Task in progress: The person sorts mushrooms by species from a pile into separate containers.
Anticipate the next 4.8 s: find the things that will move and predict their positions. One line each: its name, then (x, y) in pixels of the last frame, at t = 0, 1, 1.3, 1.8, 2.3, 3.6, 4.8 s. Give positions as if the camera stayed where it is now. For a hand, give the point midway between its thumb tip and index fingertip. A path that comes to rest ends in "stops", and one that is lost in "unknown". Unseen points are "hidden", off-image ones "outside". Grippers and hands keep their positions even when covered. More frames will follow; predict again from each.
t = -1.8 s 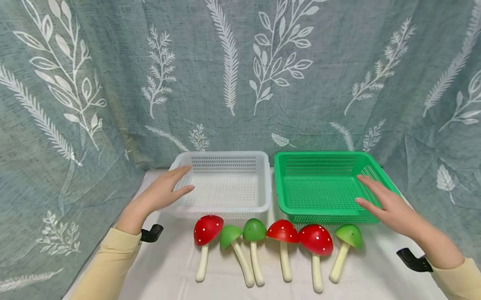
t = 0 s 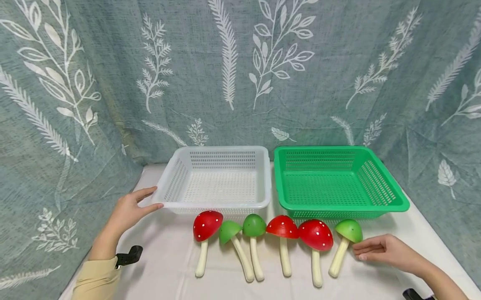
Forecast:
green-capped toy mushroom: (344, 243) (339, 239) (343, 242) (360, 253) (347, 224) (271, 179) (244, 177)
right hand: (344, 248) (328, 246) (330, 248) (349, 256) (334, 228) (263, 184) (242, 175)

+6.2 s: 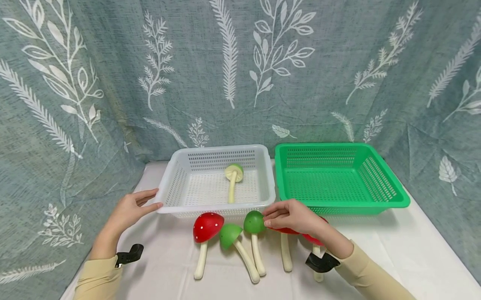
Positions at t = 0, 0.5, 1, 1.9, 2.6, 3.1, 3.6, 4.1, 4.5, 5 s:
green-capped toy mushroom: (254, 238) (254, 238) (254, 238) (255, 238) (255, 239) (258, 237) (262, 225) (259, 201) (255, 189) (246, 179)
right hand: (254, 217) (252, 238) (248, 248) (248, 253) (248, 253) (255, 252) (260, 243) (255, 218) (250, 203) (242, 192)

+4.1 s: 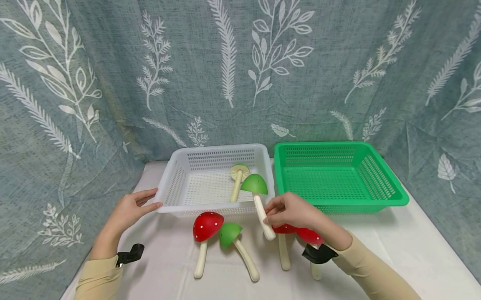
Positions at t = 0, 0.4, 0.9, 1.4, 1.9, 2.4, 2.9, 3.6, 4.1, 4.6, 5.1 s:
green-capped toy mushroom: (258, 201) (253, 189) (244, 179) (235, 171) (229, 168) (202, 186) stops
right hand: (254, 217) (249, 203) (241, 191) (231, 181) (223, 175) (226, 178) (231, 185) (239, 211) (238, 226) (234, 240) (233, 251)

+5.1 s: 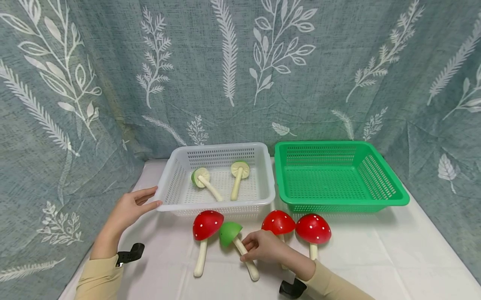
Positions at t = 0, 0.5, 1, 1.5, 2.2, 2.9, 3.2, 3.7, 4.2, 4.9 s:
green-capped toy mushroom: (239, 245) (239, 247) (243, 244) (246, 235) (249, 204) (244, 184) (241, 177) (231, 170) (223, 166) (223, 178)
right hand: (233, 250) (233, 252) (238, 249) (242, 241) (243, 211) (238, 190) (234, 183) (225, 175) (219, 170) (234, 172)

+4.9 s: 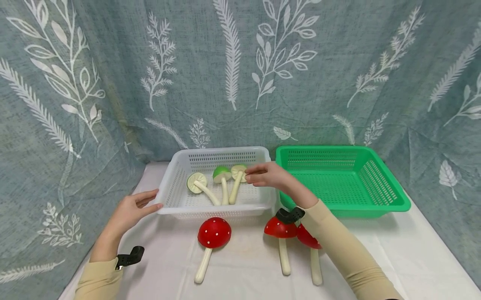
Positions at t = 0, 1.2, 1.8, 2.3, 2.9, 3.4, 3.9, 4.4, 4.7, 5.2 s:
right hand: (236, 175) (299, 183) (339, 185) (364, 187) (389, 191) (387, 196) stops

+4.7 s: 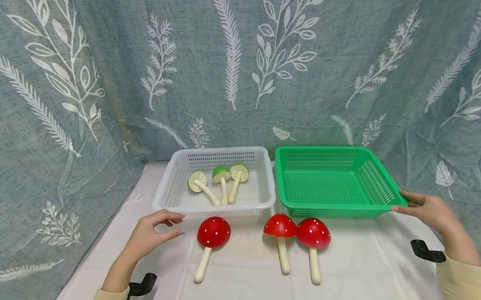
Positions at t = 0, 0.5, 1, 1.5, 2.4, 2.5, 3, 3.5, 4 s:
red spotted toy mushroom: (210, 244) (210, 244) (212, 244) (216, 240) (227, 244) (231, 242) (256, 230) (279, 207) (289, 188)
left hand: (176, 222) (187, 245) (196, 250) (204, 245) (215, 248) (219, 247) (242, 238) (265, 213) (276, 194)

